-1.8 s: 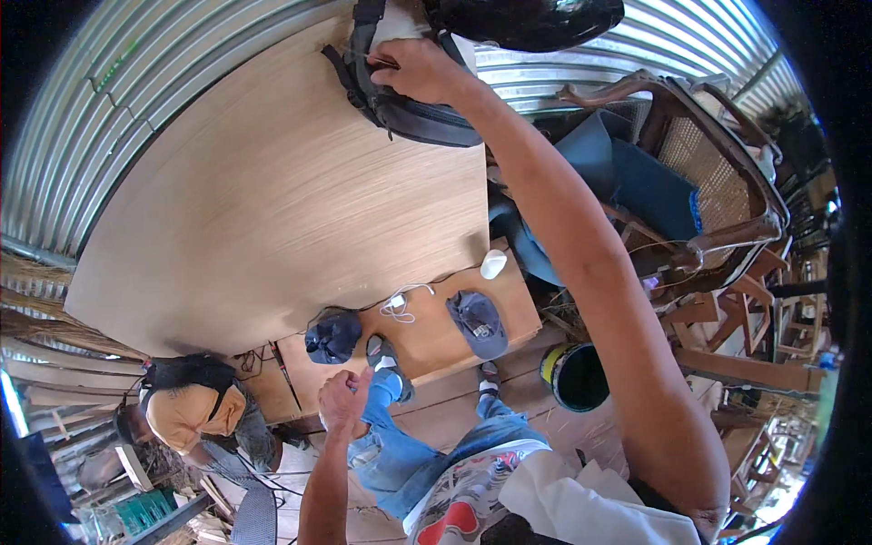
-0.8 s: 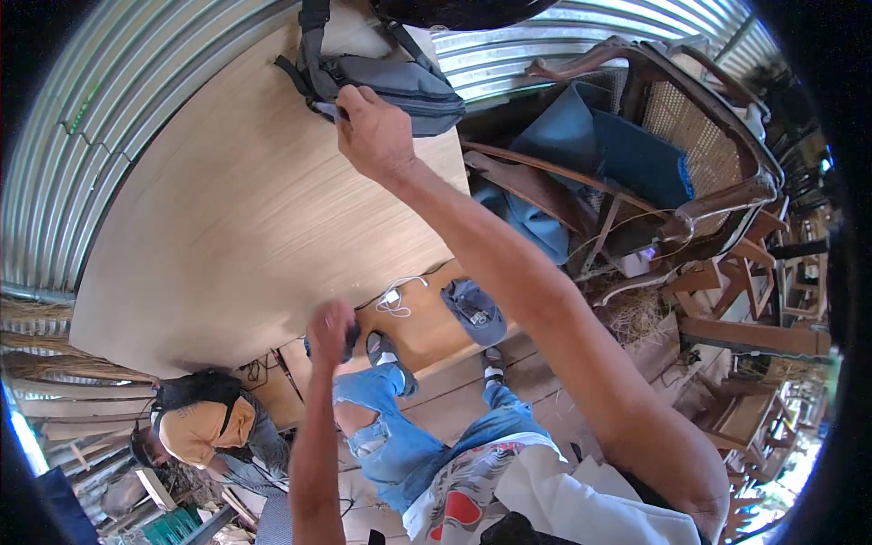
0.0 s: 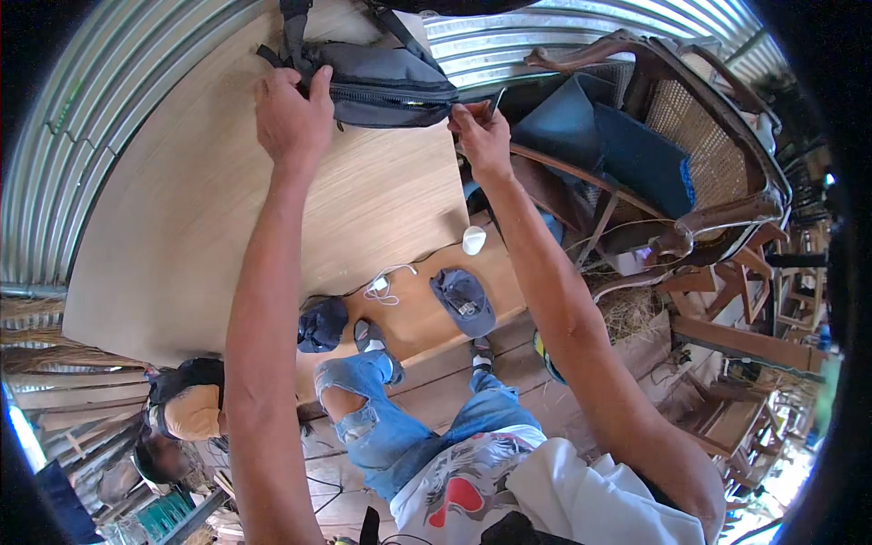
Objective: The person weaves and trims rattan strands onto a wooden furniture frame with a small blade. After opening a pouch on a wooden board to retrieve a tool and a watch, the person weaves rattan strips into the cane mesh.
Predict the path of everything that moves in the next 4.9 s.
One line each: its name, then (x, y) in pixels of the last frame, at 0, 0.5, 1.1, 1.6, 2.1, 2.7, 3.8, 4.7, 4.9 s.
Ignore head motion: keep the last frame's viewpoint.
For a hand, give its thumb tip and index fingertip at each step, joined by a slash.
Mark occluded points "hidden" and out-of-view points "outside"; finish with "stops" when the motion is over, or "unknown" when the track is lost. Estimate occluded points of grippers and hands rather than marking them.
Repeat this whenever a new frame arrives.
dark gray zippered pouch: (381, 84) (374, 84) (374, 87) (371, 91) (362, 81) (366, 82) (407, 94) (369, 81) (369, 81)
small metal knife: (496, 104) (448, 107) (452, 116) (433, 130) (436, 130) (428, 127) hidden (494, 126) (489, 120)
left hand: (334, 77)/(310, 80) (384, 143)/(378, 126) (396, 161)/(381, 134) (403, 170)/(385, 146) (400, 125)/(396, 127) (391, 128)/(388, 132) (317, 345)/(314, 329) (362, 270)/(365, 264) (434, 165)/(422, 152)
right hand: (450, 106)/(452, 109) (424, 110)/(425, 107) (430, 129)/(431, 120) (424, 138)/(420, 120) (419, 127)/(425, 124) (413, 134)/(421, 129) (418, 109)/(422, 100) (476, 128)/(475, 123) (477, 125)/(472, 118)

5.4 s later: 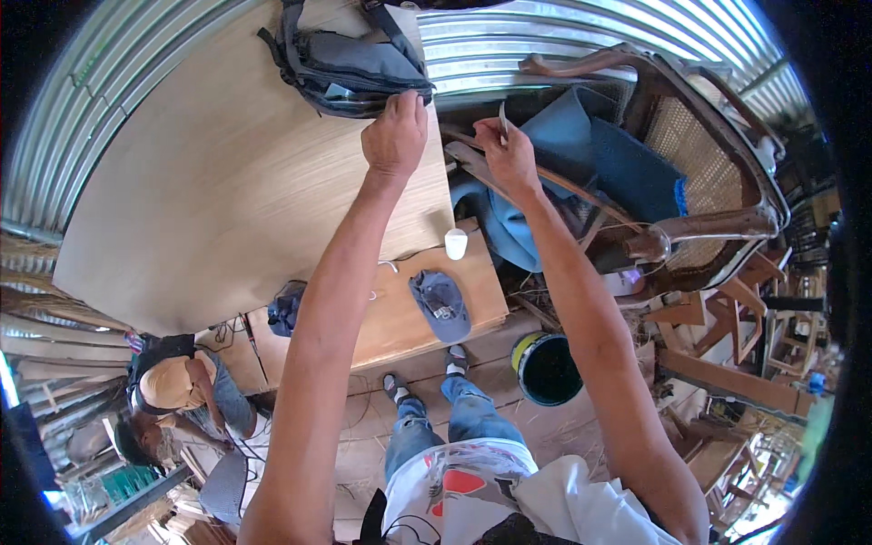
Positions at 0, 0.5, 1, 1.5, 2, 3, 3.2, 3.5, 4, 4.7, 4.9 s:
metal wristwatch: hidden hidden (277, 160) (364, 415) (305, 483) (328, 541) (330, 542) outside outside outside outside
small metal knife: (503, 123) (405, 106) (445, 121) (409, 398) (335, 472) (327, 524) (328, 525) (328, 534) outside stops
left hand: (421, 102)/(414, 99) (391, 100)/(386, 101) (273, 136)/(284, 146) (320, 413)/(349, 397) (271, 509)/(283, 476) outside/(317, 542) outside (365, 544)/outside outside outside outside
right hand: (476, 129)/(474, 126) (417, 108)/(423, 100) (432, 129)/(444, 119) (398, 422)/(403, 404) (331, 485)/(319, 467) (340, 541)/(337, 538) (341, 543)/(339, 539) outside outside outside outside

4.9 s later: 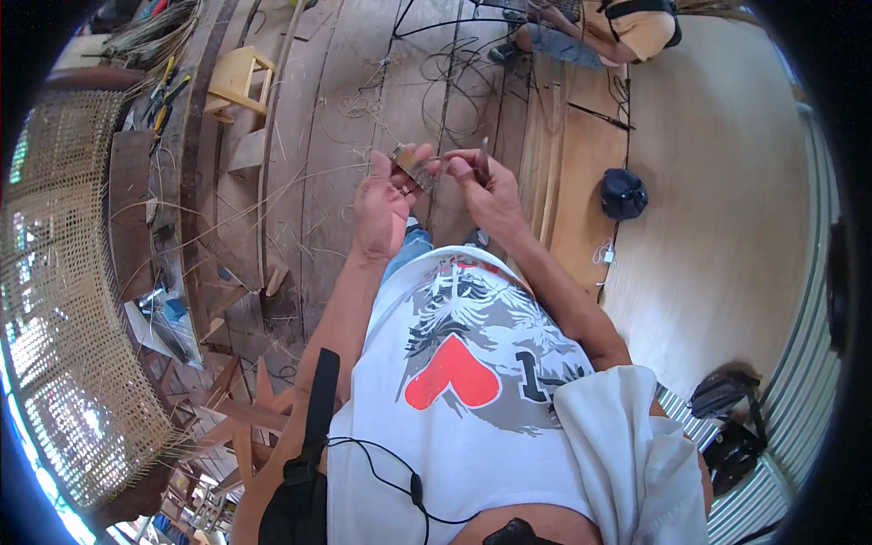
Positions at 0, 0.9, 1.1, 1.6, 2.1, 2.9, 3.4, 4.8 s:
metal wristwatch: (413, 166) (404, 87) (367, 71) (311, 189) (341, 260) (272, 306) (247, 325) (208, 423)
small metal knife: (484, 163) (463, 103) (430, 90) (339, 158) (360, 245) (288, 254) (236, 305) (191, 310)
left hand: (373, 153)/(416, 151) (431, 144)/(423, 136) (382, 113)/(387, 77) (314, 159)/(287, 153) (287, 235)/(310, 195) (226, 245)/(221, 247) (203, 263)/(210, 256) (155, 367)/(158, 373)
right hand: (446, 162)/(441, 158) (425, 111)/(431, 66) (382, 98)/(387, 56) (325, 182)/(311, 169) (351, 264)/(364, 260) (294, 282)/(291, 272) (243, 322)/(247, 324) (180, 312)/(185, 309)

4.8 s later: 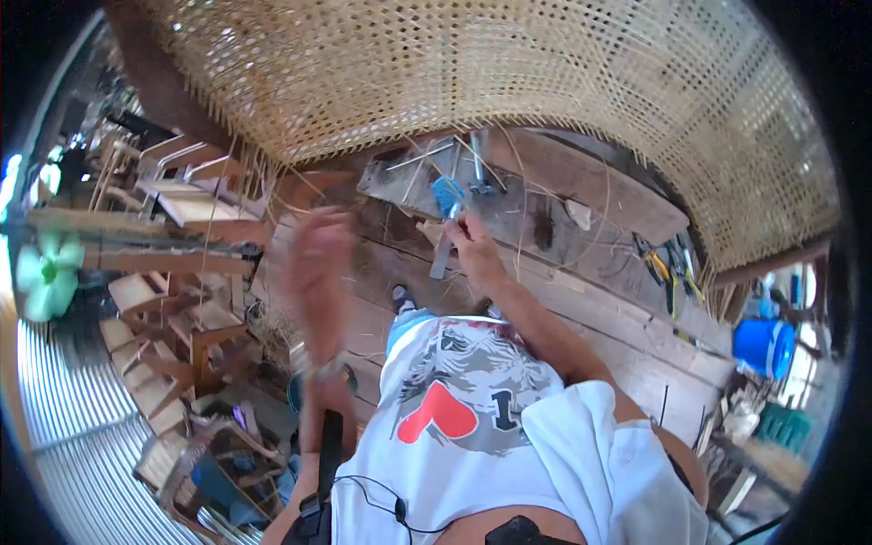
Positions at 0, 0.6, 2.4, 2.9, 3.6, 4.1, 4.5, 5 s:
metal wristwatch: (316, 368) hidden (139, 354) (282, 320) (296, 229) (297, 229) (272, 246) (190, 266)
small metal knife: (444, 247) (485, 279) (463, 278) (343, 251) (331, 134) (302, 123) (266, 131) (138, 174)
thin rattan strand: (515, 170) (470, 210) (473, 205) (310, 185) (465, 152) (489, 196) (473, 154) (452, 182)
left hand: (394, 245)/(382, 222) (101, 442)/(112, 432) (90, 457)/(65, 380) (334, 219)/(353, 217) (345, 118)/(345, 115) (325, 107)/(326, 112) (306, 113)/(303, 117) (169, 138)/(171, 144)
right hand: (447, 228)/(448, 230) (486, 261)/(485, 266) (462, 255)/(466, 262) (348, 225)/(349, 225) (423, 152)/(441, 147) (541, 241)/(548, 241) (480, 176)/(492, 155) (369, 142)/(365, 133)

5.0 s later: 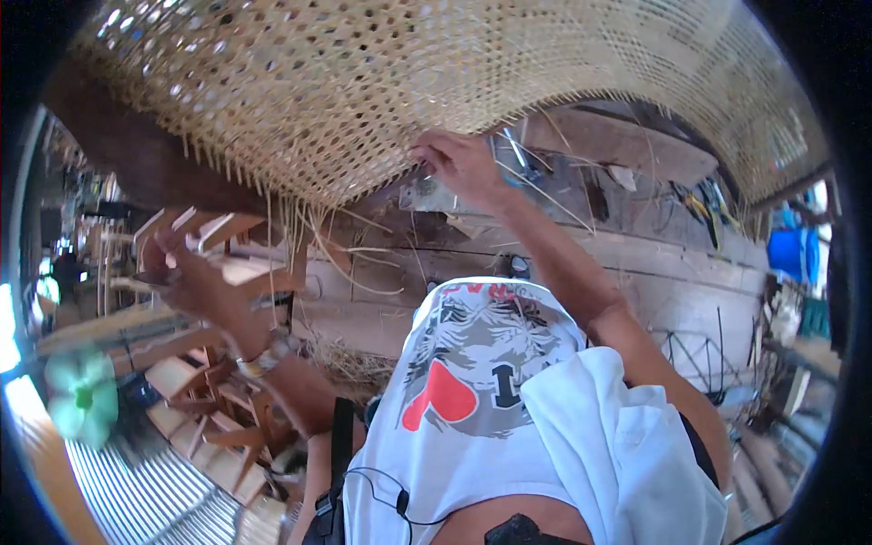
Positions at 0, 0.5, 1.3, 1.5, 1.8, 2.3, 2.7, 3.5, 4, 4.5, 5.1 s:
metal wristwatch: (262, 358) (228, 316) (283, 381) (291, 346) (337, 312) (280, 334) (361, 296) (346, 281) (350, 270) (346, 270) (291, 384)
small metal knife: (153, 278) (195, 205) (281, 218) (316, 181) (371, 154) (410, 159) (442, 165) (401, 154) (402, 148) (408, 148) (374, 181)
thin rattan strand: (525, 184) (213, 180) (275, 172) (428, 141) (299, 238) (501, 216) (633, 216) (466, 135) (456, 136) (430, 138) (382, 175)
left hand: (177, 222)/(178, 227) (213, 187)/(206, 181) (281, 230)/(288, 233) (317, 194)/(319, 192) (350, 177)/(357, 169) (230, 182)/(236, 164) (434, 173)/(431, 141) (390, 167)/(381, 172) (393, 152)/(383, 163) (400, 151)/(390, 164) (369, 189)/(349, 201)
right hand: (420, 159)/(412, 150) (287, 180)/(271, 169) (309, 165)/(311, 157) (432, 142)/(432, 140) (350, 220)/(345, 217) (132, 250)/(124, 233) (630, 257)/(626, 253) (471, 139)/(476, 133) (467, 140)/(472, 134) (437, 143)/(437, 135) (407, 178)/(399, 162)

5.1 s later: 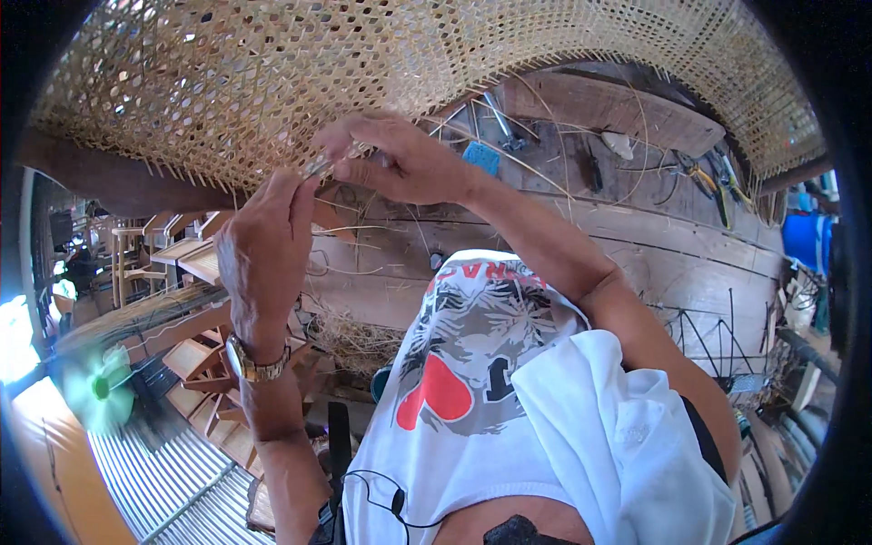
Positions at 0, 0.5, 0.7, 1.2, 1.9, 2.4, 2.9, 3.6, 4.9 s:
metal wristwatch: (248, 362) (307, 261) (312, 255) (310, 261) (242, 353) (296, 266) (296, 269) (301, 255) (285, 258)
thin rattan strand: (324, 163) (374, 118) (378, 116) (361, 121) (308, 158) (365, 126) (354, 125) stops
left hand: (310, 179)/(296, 191) (338, 145)/(337, 150) (341, 146)/(339, 146) (347, 134)/(341, 145) (291, 175)/(280, 186) (324, 145)/(323, 152) (323, 147)/(323, 153) (331, 133)/(326, 142) (315, 145)/(315, 147)
right hand: (349, 163)/(341, 147) (397, 112)/(402, 108) (400, 114)/(409, 112) (373, 123)/(377, 115) (338, 171)/(331, 144) (388, 116)/(390, 111) (373, 117)/(375, 113) (360, 121)/(362, 115) (366, 114)/(368, 110)

